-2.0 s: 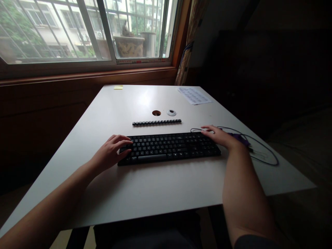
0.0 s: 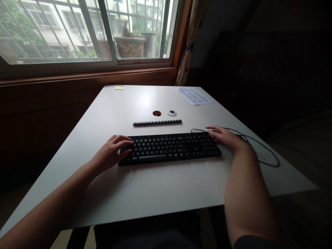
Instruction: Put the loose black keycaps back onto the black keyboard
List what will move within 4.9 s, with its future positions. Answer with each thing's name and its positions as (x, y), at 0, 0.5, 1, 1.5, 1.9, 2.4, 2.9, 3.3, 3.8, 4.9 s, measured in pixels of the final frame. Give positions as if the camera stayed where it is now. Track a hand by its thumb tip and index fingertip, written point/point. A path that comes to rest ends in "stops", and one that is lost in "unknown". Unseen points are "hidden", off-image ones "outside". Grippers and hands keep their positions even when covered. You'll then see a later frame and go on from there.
black keycap: (134, 124) (134, 124) (134, 124) (134, 123) (131, 124) (123, 135) stops
left hand: (130, 150)/(134, 145) (130, 149)/(133, 144) (124, 127)/(124, 126) (136, 121)/(134, 120) (133, 124)/(131, 125) (123, 135)/(123, 135) (123, 135)/(124, 136) (125, 137)/(124, 138) (121, 136)/(123, 133) (118, 143)/(120, 140)
right hand: (208, 134)/(205, 129) (211, 131)/(207, 128) (205, 125)/(200, 123) (201, 124)/(196, 123) (200, 125)/(196, 123) (198, 126)/(194, 125) (198, 127)/(193, 126) (198, 127)/(193, 126) (189, 125)/(184, 123) (126, 145)/(122, 136)

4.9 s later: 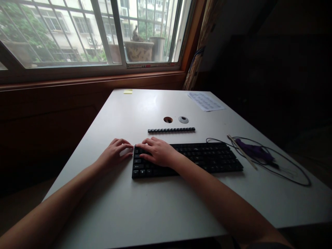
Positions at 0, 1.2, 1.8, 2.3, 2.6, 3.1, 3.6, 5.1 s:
left hand: (131, 153)/(133, 148) (130, 152)/(132, 149) (130, 152)/(133, 148) (125, 151)/(141, 147) (127, 152)/(142, 149) (130, 148)/(140, 143) (128, 146)/(134, 139) (129, 147)/(135, 146)
right hand: (141, 156)/(136, 146) (141, 155)/(136, 146) (146, 147)/(142, 137) (153, 129)/(150, 128) (152, 130)/(149, 130) (149, 136)/(145, 136) (141, 147)/(140, 146) (155, 128)/(155, 128)

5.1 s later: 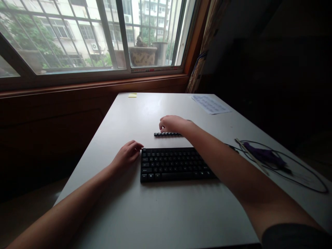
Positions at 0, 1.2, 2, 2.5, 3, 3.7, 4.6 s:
black keycap: (156, 135) (152, 149) stops
right hand: (162, 131)/(161, 131) (155, 150)/(153, 150) (155, 152)/(153, 150) (152, 149)/(151, 150) (152, 150)/(151, 151) (153, 149)/(150, 146) (156, 145)/(151, 145)

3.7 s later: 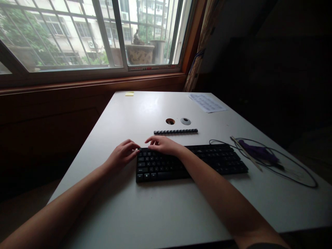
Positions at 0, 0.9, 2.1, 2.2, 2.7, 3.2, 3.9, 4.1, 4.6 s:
black keycap: (156, 133) (156, 133) (156, 138) (156, 139) (153, 143) (154, 145) (153, 148) stops
right hand: (149, 147)/(146, 144) (152, 144)/(147, 144) (159, 137)/(154, 137) (158, 138)/(154, 139) (155, 142)/(153, 143) (156, 146)/(154, 144) (155, 149)/(152, 148) stops

